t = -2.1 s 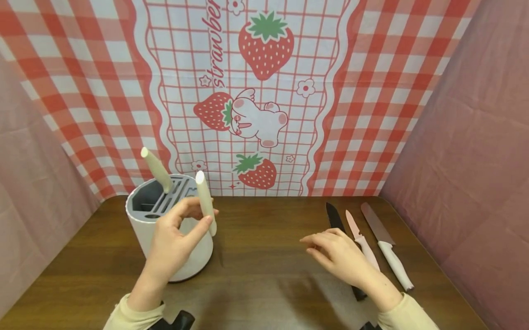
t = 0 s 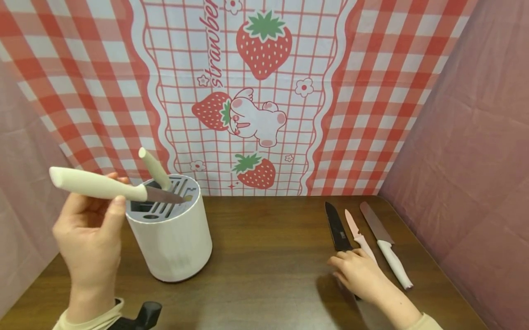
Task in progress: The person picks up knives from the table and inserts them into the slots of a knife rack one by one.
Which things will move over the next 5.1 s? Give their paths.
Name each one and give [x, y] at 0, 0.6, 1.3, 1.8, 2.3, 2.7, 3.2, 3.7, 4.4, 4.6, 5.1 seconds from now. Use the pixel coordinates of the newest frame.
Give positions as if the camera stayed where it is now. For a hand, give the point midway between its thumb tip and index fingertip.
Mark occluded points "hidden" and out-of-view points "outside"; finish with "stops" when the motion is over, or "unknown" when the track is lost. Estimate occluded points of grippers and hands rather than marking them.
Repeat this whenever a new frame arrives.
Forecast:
small cream-handled knife: [130, 192] [134, 186] [143, 186] [150, 185] [156, 186] [160, 185] [165, 185] stops
left hand: [125, 184] [132, 181] [142, 182] [148, 183] [155, 186] [160, 183] [163, 182] [166, 185] [168, 185] [168, 185] [165, 189]
right hand: [335, 267] [339, 270] [356, 276] [359, 273] [359, 276] [359, 276] [358, 276] [356, 278] stops

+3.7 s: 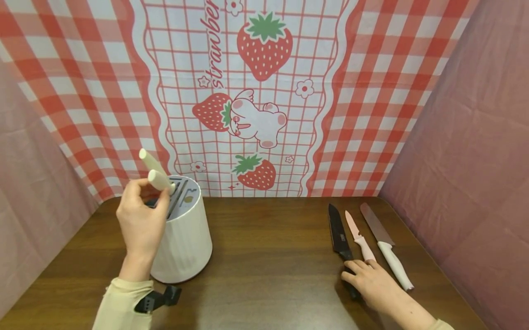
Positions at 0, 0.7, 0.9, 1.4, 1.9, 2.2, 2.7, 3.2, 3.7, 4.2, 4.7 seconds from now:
large black knife: [343, 250] [342, 250] [342, 250] [341, 250] [340, 249] [339, 249] [339, 248] [339, 247] [341, 244] [343, 241] [344, 237]
left hand: [166, 186] [168, 186] [168, 186] [165, 190] [166, 194] [168, 195] [172, 198] [182, 205] [195, 211] [205, 217] [215, 218]
right hand: [356, 279] [356, 280] [355, 280] [353, 280] [349, 279] [346, 279] [340, 279] [338, 274] [341, 265] [342, 261] [343, 255]

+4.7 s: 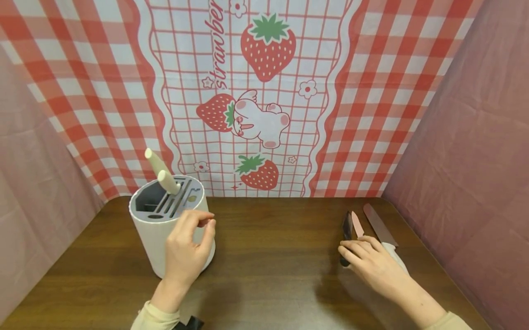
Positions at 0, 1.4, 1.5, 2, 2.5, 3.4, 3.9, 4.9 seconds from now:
large black knife: [347, 237] [347, 236] [347, 235] [349, 229] [349, 223] [346, 224] [342, 231] [321, 231]
left hand: [218, 217] [237, 223] [238, 224] [241, 226] [245, 229] [249, 226] [253, 226] [269, 232]
right hand: [346, 255] [346, 235] [346, 233] [347, 227] [347, 220] [345, 209] [346, 200] [334, 195]

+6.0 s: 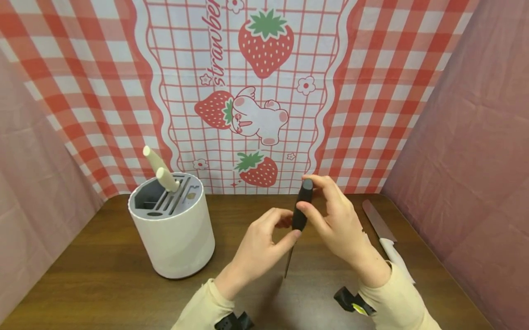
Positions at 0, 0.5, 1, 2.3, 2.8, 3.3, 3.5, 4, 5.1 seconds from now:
large black knife: [298, 229] [291, 230] [290, 236] [279, 239] [276, 239] [275, 241] [276, 241] [272, 244] [233, 231]
left hand: [303, 223] [302, 226] [303, 229] [292, 223] [289, 221] [286, 225] [286, 226] [283, 228] [237, 215]
right hand: [306, 190] [301, 191] [300, 194] [311, 200] [319, 206] [326, 215] [329, 217] [332, 227] [339, 248]

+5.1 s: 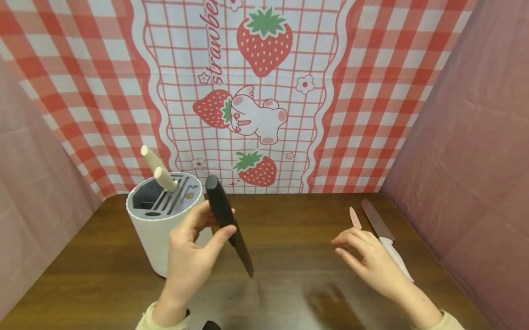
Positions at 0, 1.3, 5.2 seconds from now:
large black knife: [232, 231] [199, 220] [80, 201]
left hand: [236, 215] [199, 207] [47, 196]
right hand: [338, 248] [363, 251] [373, 258]

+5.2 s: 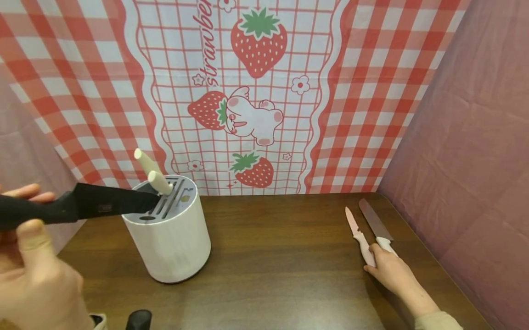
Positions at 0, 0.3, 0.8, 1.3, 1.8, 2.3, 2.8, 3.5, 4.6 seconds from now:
large black knife: [70, 206] [79, 204] [99, 198] [115, 196] [134, 197] [141, 198] [146, 199] [149, 196] [150, 195]
small pink knife: [359, 236] [358, 236] [357, 235] [355, 234] [356, 231] [358, 228] stops
left hand: [35, 202] [45, 197] [81, 183] [104, 182] [124, 185] [134, 187] [141, 188] [149, 185] [143, 188]
right hand: [371, 259] [371, 259] [371, 258] [373, 256] [376, 250] [379, 243] [380, 242] [379, 241] [382, 237]

